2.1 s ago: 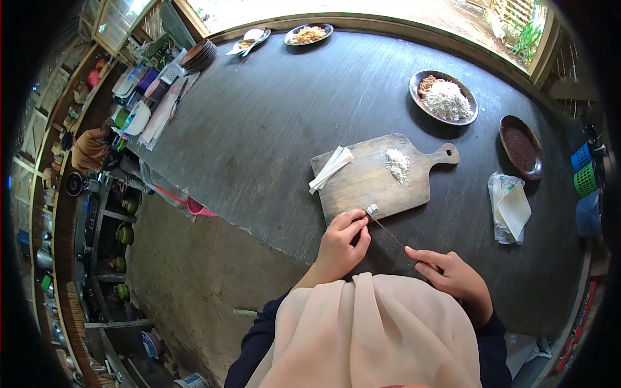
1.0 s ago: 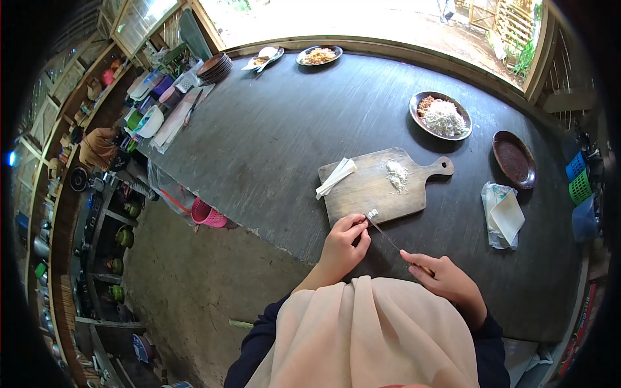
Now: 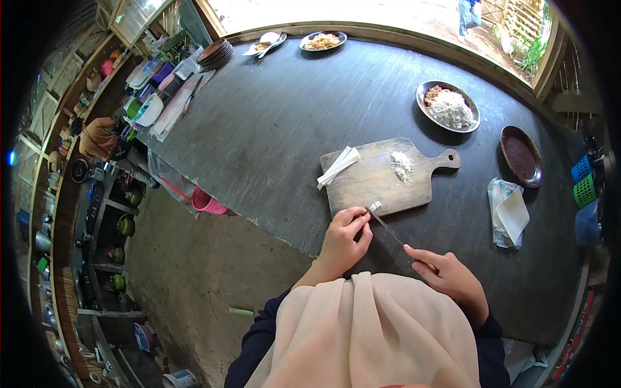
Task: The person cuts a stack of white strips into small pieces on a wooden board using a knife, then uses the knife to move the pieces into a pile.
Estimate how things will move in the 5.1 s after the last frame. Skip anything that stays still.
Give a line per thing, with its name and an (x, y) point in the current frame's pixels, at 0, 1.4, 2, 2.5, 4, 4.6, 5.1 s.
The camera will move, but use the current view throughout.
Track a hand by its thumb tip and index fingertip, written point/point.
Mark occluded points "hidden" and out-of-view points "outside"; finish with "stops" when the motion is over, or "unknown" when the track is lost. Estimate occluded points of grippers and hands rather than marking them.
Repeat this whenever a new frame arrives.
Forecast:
kitchen knife with dark blade: (401, 242) (393, 236) (391, 235) (390, 231) (376, 185) (386, 202) (391, 198)
short stack of white strips: (369, 210) (367, 210) (368, 211) (368, 209) (351, 173) (352, 169) (351, 167)
small clump of cut white pieces: (376, 206) (376, 206) (376, 206) (376, 206) (376, 206) (376, 206) (370, 169)
left hand: (366, 226)/(368, 217) (366, 226)/(368, 218) (361, 224)/(366, 215) (361, 223)/(365, 214) (347, 182)/(349, 179) (346, 178)/(347, 174) (345, 177)/(348, 172)
right hand: (415, 267)/(407, 248) (410, 257)/(401, 241) (404, 257)/(394, 240) (405, 250)/(395, 234) (387, 207)/(381, 181) (401, 226)/(391, 203) (404, 223)/(394, 201)

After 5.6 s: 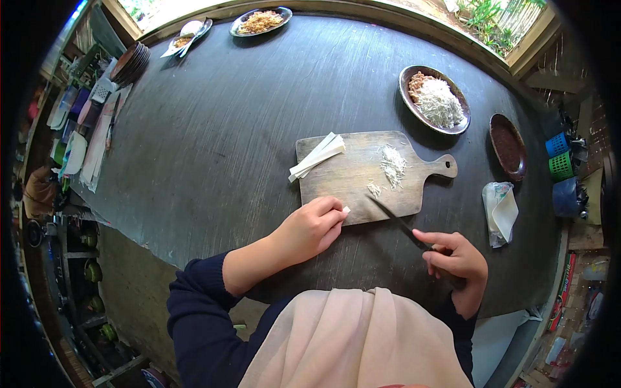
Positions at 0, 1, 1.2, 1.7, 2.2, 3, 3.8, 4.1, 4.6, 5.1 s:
kitchen knife with dark blade: (408, 229) (381, 242) (379, 243) (383, 237) (383, 241) (383, 241) (382, 241) (383, 242) (382, 241) (379, 238)
right hand: (426, 257)/(412, 234) (401, 273)/(388, 247) (397, 274)/(384, 249) (401, 272)/(391, 244) (400, 273)/(389, 247) (401, 273)/(389, 247) (397, 273)/(387, 248) (399, 273)/(388, 249) (400, 273)/(388, 250) (398, 268)/(387, 246)

